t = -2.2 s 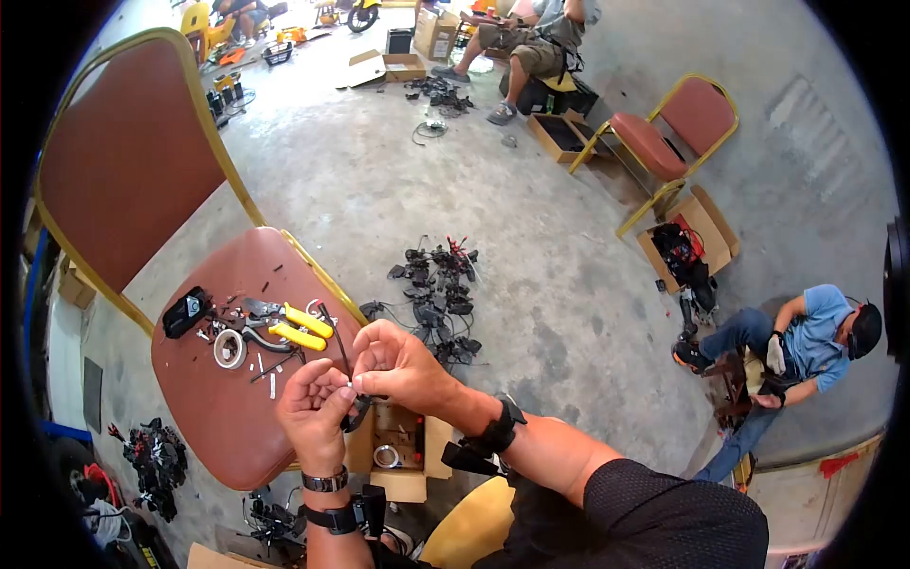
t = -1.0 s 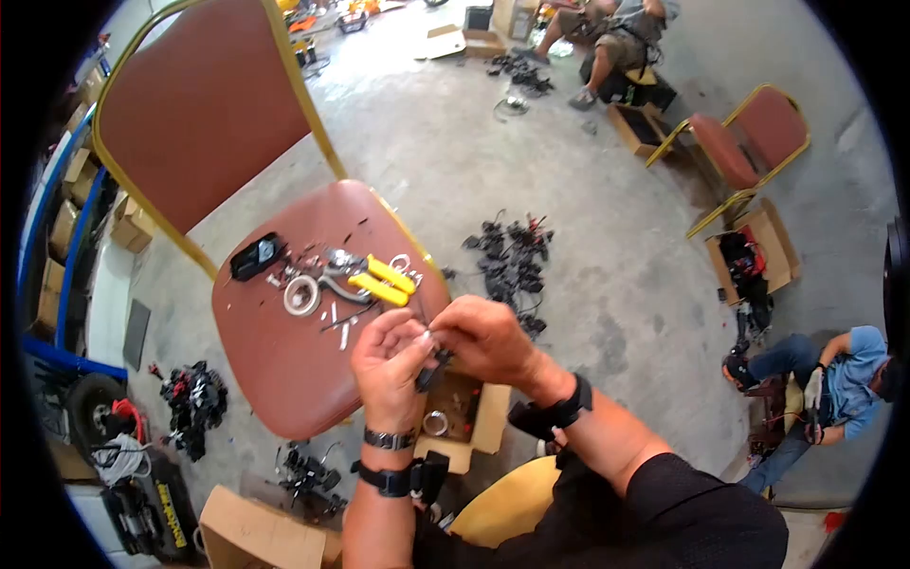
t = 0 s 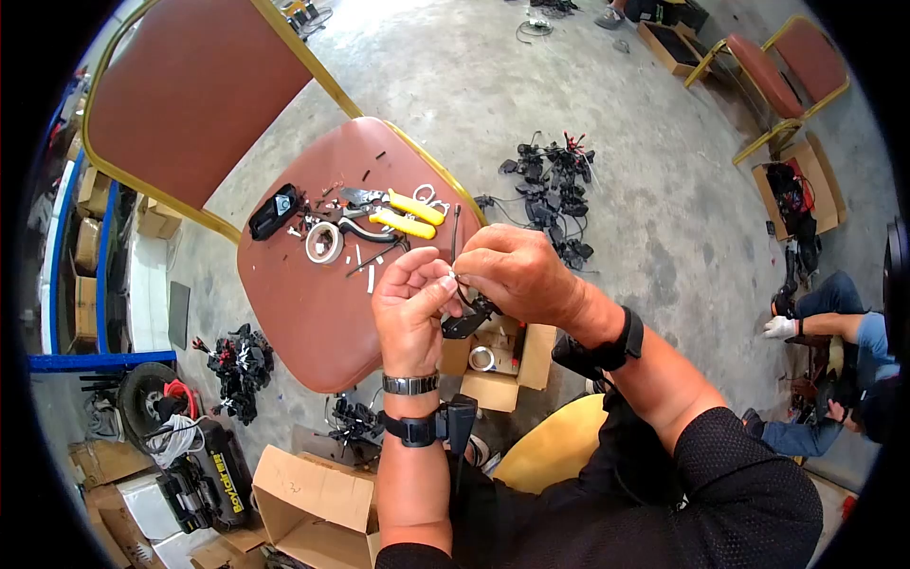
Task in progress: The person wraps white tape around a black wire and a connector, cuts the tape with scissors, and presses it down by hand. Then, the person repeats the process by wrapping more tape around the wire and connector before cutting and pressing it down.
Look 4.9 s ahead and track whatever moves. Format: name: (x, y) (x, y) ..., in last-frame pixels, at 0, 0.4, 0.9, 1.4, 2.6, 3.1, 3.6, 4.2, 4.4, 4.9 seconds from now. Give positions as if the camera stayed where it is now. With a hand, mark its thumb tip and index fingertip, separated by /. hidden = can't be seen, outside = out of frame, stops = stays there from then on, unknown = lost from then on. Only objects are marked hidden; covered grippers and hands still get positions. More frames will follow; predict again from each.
black brake lever housing with wire and red connector: (466, 316) (462, 307) (469, 309) (469, 315) (483, 299) (473, 307) (479, 300) (460, 304) (462, 310) (434, 288)
left hand: (446, 280)/(433, 250) (451, 280)/(430, 249) (446, 280)/(430, 252) (444, 285)/(434, 254) (460, 284)/(445, 253) (452, 287)/(444, 254) (461, 284)/(440, 244) (424, 278)/(397, 244) (420, 276)/(392, 243) (400, 273)/(361, 243)
right hand: (470, 271)/(474, 270) (467, 273)/(469, 273) (473, 266)/(470, 262) (468, 280)/(458, 269) (477, 259)/(468, 257) (469, 271)/(458, 268) (470, 262)/(455, 255) (460, 274)/(448, 252) (450, 298)/(447, 279) (451, 280)/(444, 261)

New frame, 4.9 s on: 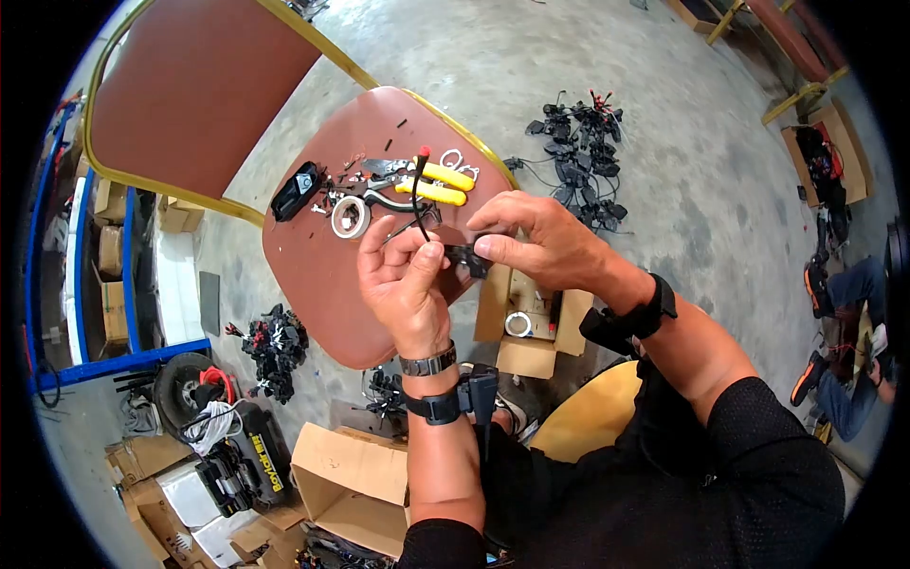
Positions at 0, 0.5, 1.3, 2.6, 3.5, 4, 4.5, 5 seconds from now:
black brake lever housing with wire and red connector: (468, 257) (419, 229) (481, 272) (510, 303) (496, 297) (506, 277) (514, 263) (514, 272)
left hand: (431, 243)/(388, 215) (401, 233)/(354, 213) (409, 238)/(397, 211) (450, 279)/(420, 237) (456, 277)/(425, 243) (465, 272)/(439, 241) (483, 274)/(471, 255) (486, 279)/(477, 271)
right hand: (485, 248)/(477, 229) (486, 215)/(475, 200) (481, 265)/(476, 250) (494, 279)/(477, 272) (481, 327)/(459, 276) (481, 290)/(472, 278) (497, 273)/(495, 266) (496, 285)/(494, 273)

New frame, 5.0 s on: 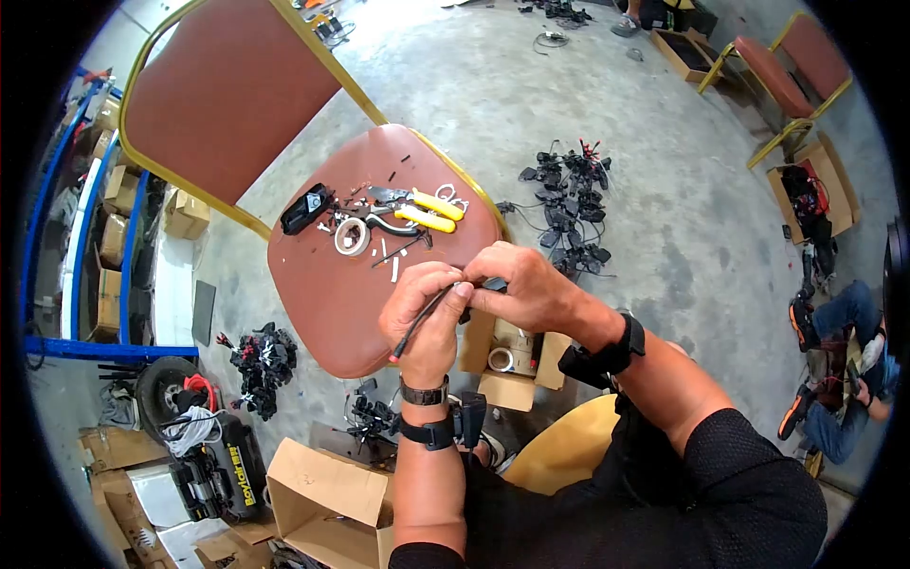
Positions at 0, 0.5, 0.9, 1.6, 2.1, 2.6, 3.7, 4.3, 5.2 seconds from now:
black brake lever housing with wire and red connector: (491, 286) (481, 296) (487, 308) (463, 307) (379, 289) (376, 266) stops
roll of white tape: (351, 236) (351, 236) (351, 236) (351, 236) (351, 236) (351, 236) (350, 237) (284, 277) (509, 281)
left hand: (466, 288)/(458, 281) (473, 287)/(463, 283) (476, 286)/(466, 279) (444, 284)/(437, 281) (325, 284)/(333, 287) (324, 261)/(332, 248) (353, 265)/(346, 249) (297, 283)/(291, 284) (488, 306)/(493, 280)
right hand: (474, 296)/(473, 286) (477, 303)/(470, 289) (471, 301)/(464, 284) (462, 307)/(452, 282) (450, 242)/(435, 201) (440, 217)/(427, 186) (449, 211)/(439, 198) (460, 229)/(451, 220) (529, 276)/(516, 259)

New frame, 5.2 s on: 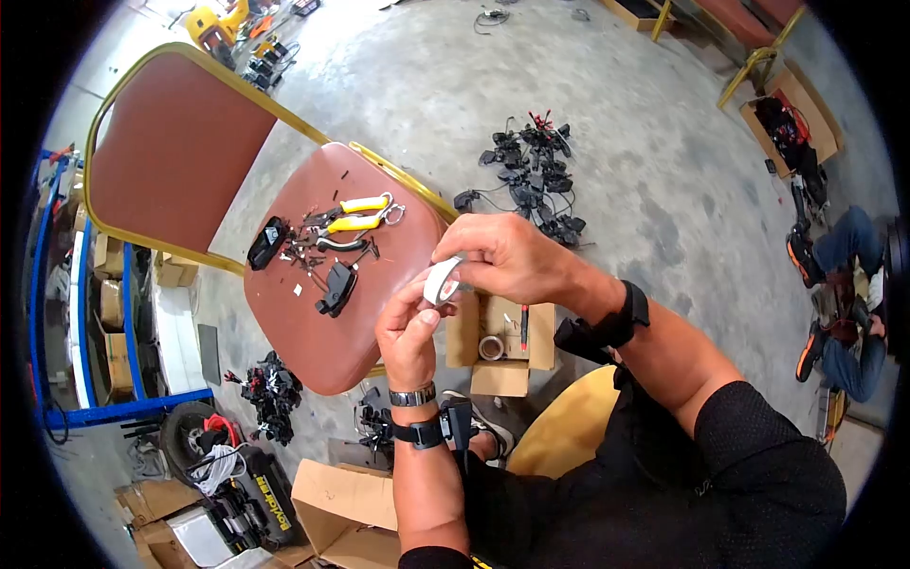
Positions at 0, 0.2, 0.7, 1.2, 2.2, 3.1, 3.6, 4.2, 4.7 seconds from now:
roll of white tape: (444, 280) (441, 287) (434, 296) (421, 296) stops
left hand: (428, 308)/(432, 281) (431, 308)/(437, 293) (442, 318)/(429, 287) (439, 316)/(411, 279) (431, 318)/(403, 283) stops
right hand: (457, 272)/(440, 258) (454, 281)/(434, 267) (449, 281)/(426, 274) (447, 306)/(425, 286) (453, 300)/(435, 292) (445, 302)/(432, 293) (451, 295)/(432, 290) (444, 301)/(430, 291) (448, 290)/(432, 287)

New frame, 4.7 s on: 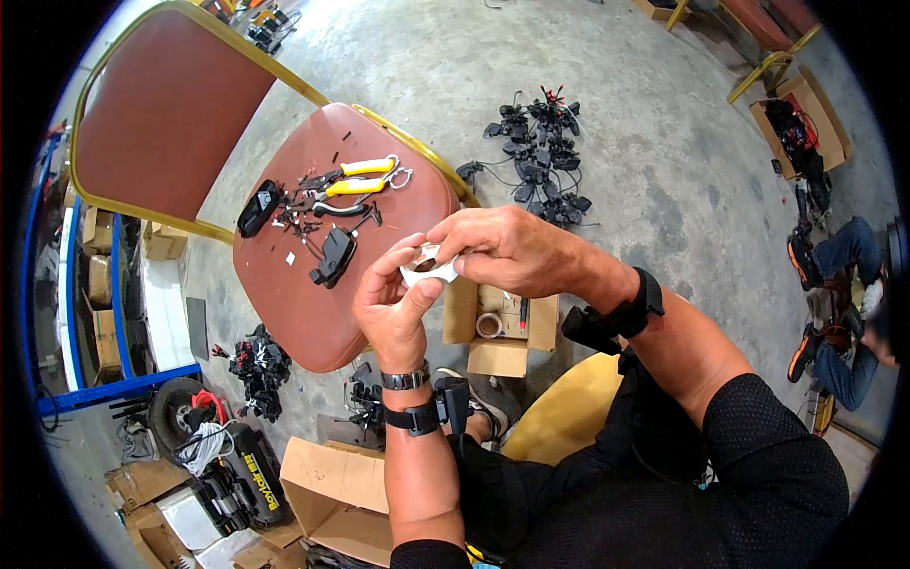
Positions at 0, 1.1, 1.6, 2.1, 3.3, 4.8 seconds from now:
left hand: (436, 281)/(408, 248) (395, 247)/(426, 261) (400, 242)/(427, 251) (416, 244)/(435, 259) (413, 246)/(438, 261) (418, 248)/(435, 246)
right hand: (463, 261)/(445, 257) (459, 266)/(454, 247) (463, 235)/(443, 226) (471, 246)/(437, 231) (469, 247)/(431, 216) (465, 236)/(462, 233)

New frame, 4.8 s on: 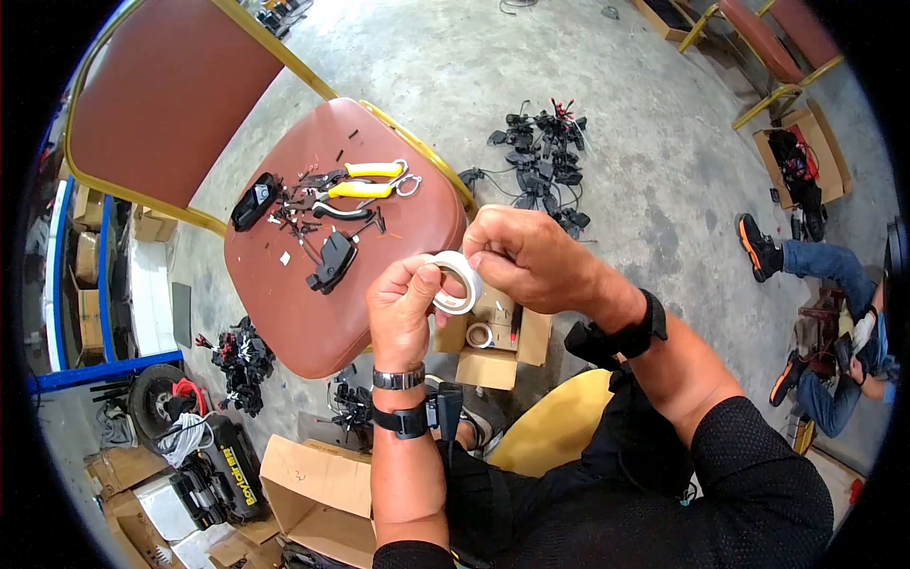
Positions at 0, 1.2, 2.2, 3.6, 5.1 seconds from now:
roll of white tape: (454, 282) (463, 296) (454, 272) (458, 253) (431, 283)
left hand: (427, 264)/(443, 262) (459, 286)/(465, 265) (451, 270)/(445, 231) (443, 253)/(416, 207) (434, 276)/(419, 243)
right hand: (479, 257)/(476, 253) (479, 256)/(480, 253) (458, 226)/(461, 243) (446, 203)/(447, 211) (430, 197)/(421, 195)

